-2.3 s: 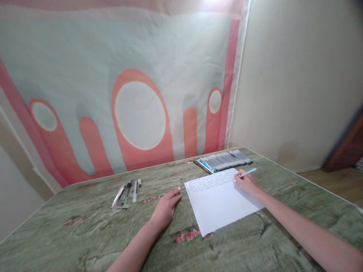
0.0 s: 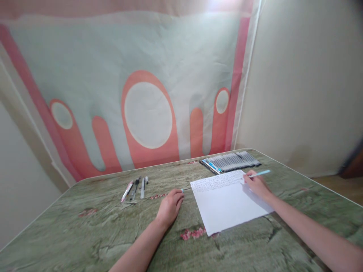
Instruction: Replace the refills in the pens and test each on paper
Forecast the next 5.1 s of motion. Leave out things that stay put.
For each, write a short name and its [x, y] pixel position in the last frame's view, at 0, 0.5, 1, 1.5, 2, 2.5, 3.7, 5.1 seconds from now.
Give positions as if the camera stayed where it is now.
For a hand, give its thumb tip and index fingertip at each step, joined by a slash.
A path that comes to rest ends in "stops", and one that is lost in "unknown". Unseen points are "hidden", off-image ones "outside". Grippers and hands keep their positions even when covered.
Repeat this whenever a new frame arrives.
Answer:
light blue pen: [258, 175] [207, 188] [181, 203] [180, 203] [182, 203] [181, 204] [203, 169] [203, 169]
small bluish-white pen cap: [182, 190] [178, 193] [172, 190] [166, 187] [171, 187] [171, 187] hidden hidden
translucent white pen barrel: [143, 188] [143, 188] [143, 188] [143, 188] [143, 188] [143, 188] [143, 188] [142, 197]
left hand: [182, 199]/[187, 197] [177, 197]/[178, 194] unknown
right hand: [246, 176]/[247, 180] [199, 186]/[197, 186] [180, 203]/[175, 198] [180, 204]/[172, 198] [182, 203]/[172, 198] [181, 203]/[172, 197] [211, 173]/[211, 174] [208, 171]/[208, 170]

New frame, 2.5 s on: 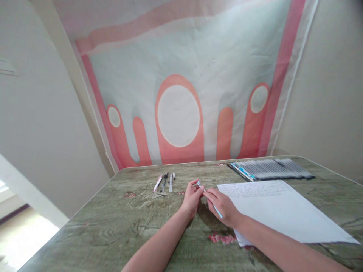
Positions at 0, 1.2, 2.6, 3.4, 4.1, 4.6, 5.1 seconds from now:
light blue pen: [212, 202] [233, 171] [234, 171] [233, 169] [232, 169] [232, 169] [236, 173]
translucent white pen barrel: [171, 182] [171, 182] [171, 189] [179, 188] [186, 188] [193, 202] [194, 201]
small black pen end plug: [175, 178] [175, 178] hidden [182, 181] [186, 189] [195, 195] hidden
left hand: [203, 187]/[199, 182] [198, 188]/[195, 182] [171, 179]/[175, 176] [181, 181]/[185, 179] [186, 188]/[191, 187] [194, 196]/[199, 193] [196, 199]/[195, 189]
right hand: [210, 202]/[201, 194] [242, 177]/[241, 178] [238, 174]/[238, 173] [238, 174]/[238, 173] [238, 175]/[237, 174] [236, 175]/[235, 175] [206, 195]/[198, 192]

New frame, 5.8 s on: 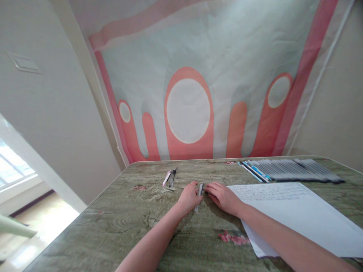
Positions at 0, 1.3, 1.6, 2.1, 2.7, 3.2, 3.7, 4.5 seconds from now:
translucent white pen barrel: [199, 196] [208, 187] [195, 179] [183, 180] [189, 178] [201, 183] [193, 181] [197, 183]
black ink refill: hidden [211, 182] [212, 179] [203, 190] [206, 189] hidden hidden hidden
left hand: [199, 197]/[199, 185] [210, 193]/[209, 194] [197, 178]/[199, 179] [184, 177]/[185, 177] [190, 177]/[192, 178] [198, 181]/[202, 182] [193, 179]/[196, 179] [199, 182]/[200, 181]
right hand: [210, 195]/[205, 192] [210, 188]/[210, 192] [213, 184]/[212, 189] [210, 194]/[209, 199] [211, 193]/[210, 195] [217, 181]/[213, 182] [210, 194]/[207, 195] [213, 188]/[210, 185]

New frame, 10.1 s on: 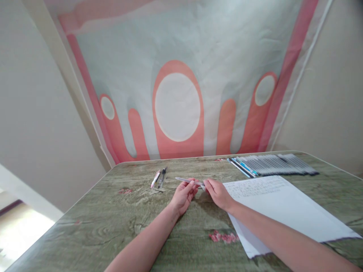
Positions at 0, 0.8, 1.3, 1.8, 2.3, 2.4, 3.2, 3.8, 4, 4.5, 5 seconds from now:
translucent white pen barrel: [189, 181] [190, 179] [208, 190] [286, 172] [308, 181] stops
clear pen cap: hidden hidden [208, 202] [204, 184] stops
left hand: [194, 182]/[193, 180] [194, 182]/[193, 178] [209, 191]/[214, 194] [234, 232]/[243, 215] stops
right hand: [206, 182]/[207, 191] [205, 182]/[206, 191] [205, 185]/[198, 181] [276, 169]/[275, 171] [290, 182]/[292, 187] stops

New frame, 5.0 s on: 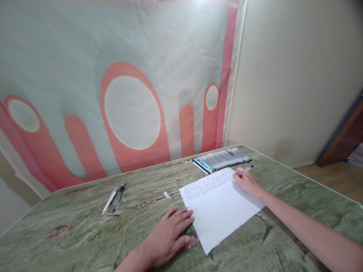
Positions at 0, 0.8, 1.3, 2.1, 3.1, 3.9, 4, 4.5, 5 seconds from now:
translucent white pen barrel: [244, 172] [245, 171] [244, 176] [190, 195] [189, 199] stops
small black pen end plug: [252, 166] [254, 167] [255, 177] [201, 191] [205, 205] [203, 203] stops
left hand: [189, 241]/[197, 220] [189, 240]/[197, 219] [175, 218]/[183, 207] [153, 198]/[153, 198] [166, 194]/[165, 195] [167, 194]/[167, 194] stops
right hand: [236, 175]/[236, 177] [236, 174]/[236, 177] [233, 176]/[232, 175] [181, 196]/[180, 199] [184, 201]/[179, 198] [183, 201]/[177, 199] stops

